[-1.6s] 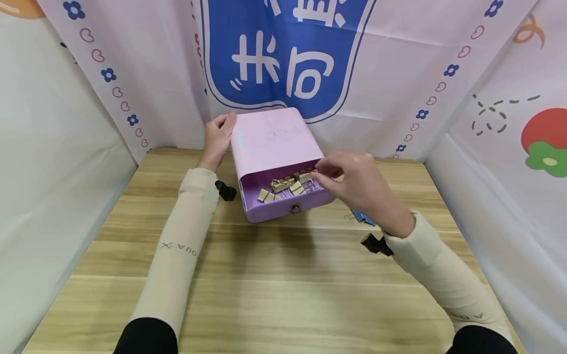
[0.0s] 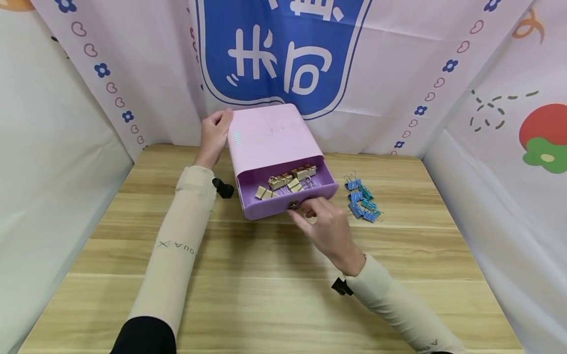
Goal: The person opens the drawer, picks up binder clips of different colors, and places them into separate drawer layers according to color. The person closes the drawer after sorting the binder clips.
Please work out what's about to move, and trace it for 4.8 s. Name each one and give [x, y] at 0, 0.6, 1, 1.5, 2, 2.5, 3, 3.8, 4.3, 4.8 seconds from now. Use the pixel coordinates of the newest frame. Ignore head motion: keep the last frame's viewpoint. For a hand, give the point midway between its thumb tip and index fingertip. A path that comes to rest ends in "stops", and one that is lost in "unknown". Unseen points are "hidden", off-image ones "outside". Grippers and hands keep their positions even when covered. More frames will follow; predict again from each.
purple drawer: [289, 191] [290, 191] [290, 190] [288, 186] [286, 182] [284, 176] stops
right hand: [289, 214] [286, 217] [287, 213] [284, 207] [281, 199] [277, 190] [275, 184] [279, 185] [278, 198] [276, 199]

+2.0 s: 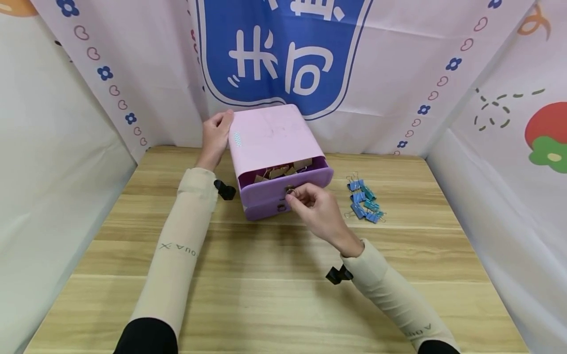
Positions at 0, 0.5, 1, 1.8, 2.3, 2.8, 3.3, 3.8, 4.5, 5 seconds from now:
right hand: [282, 200] [278, 191] [276, 185] [280, 186] [279, 199] [277, 200] [277, 203] [279, 203] [283, 214] [286, 223]

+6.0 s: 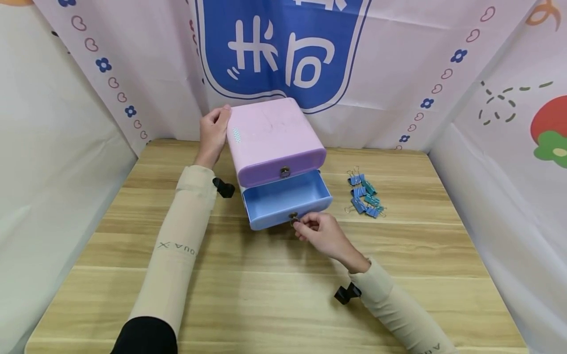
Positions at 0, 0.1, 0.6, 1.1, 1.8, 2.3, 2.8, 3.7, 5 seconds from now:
blue binder clip: [358, 206] [358, 206] [358, 206] [358, 206] [358, 206] [357, 204] [355, 205] [353, 207] [349, 186]
right hand: [287, 227] [287, 228] [289, 229] [313, 220] [347, 205] [348, 201] [348, 202] [354, 202] [354, 179]

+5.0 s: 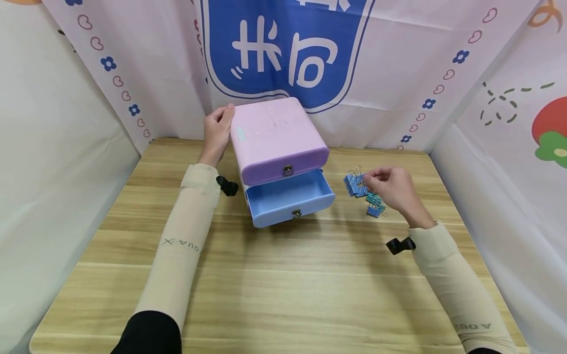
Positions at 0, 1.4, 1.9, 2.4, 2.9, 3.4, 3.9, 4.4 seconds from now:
blue binder clip: [352, 185] [312, 185] [299, 192] [299, 196] stops
right hand: [356, 178] [313, 177] [301, 184] [301, 184] [319, 176] [346, 179] [364, 191] [372, 202]

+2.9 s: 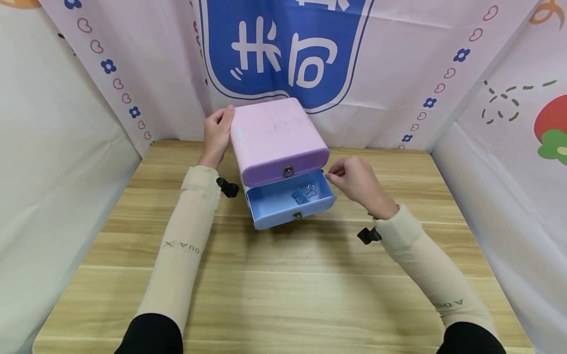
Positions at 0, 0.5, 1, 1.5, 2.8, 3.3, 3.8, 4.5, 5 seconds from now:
blue binder clip: [376, 211] [376, 211] [376, 211] [376, 211] [372, 212] [370, 212] [364, 206] [355, 190] [339, 182]
right hand: [319, 176] [346, 180] [365, 191] [374, 202] [368, 212] [368, 210] [361, 206] [350, 189] [332, 181]

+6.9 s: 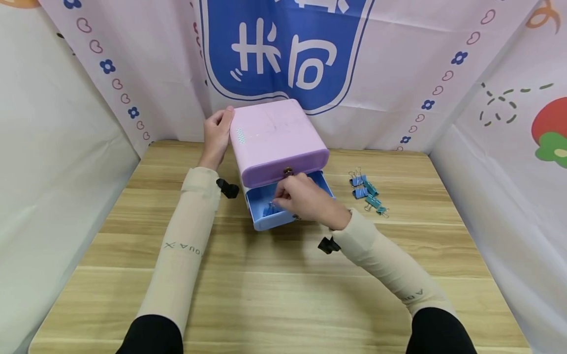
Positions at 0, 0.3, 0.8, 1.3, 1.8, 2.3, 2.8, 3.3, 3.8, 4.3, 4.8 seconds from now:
right hand: [267, 202] [279, 196] [309, 188] [336, 182] [348, 178] [349, 177] [349, 184] [346, 187] [347, 184] [350, 182] [351, 179]

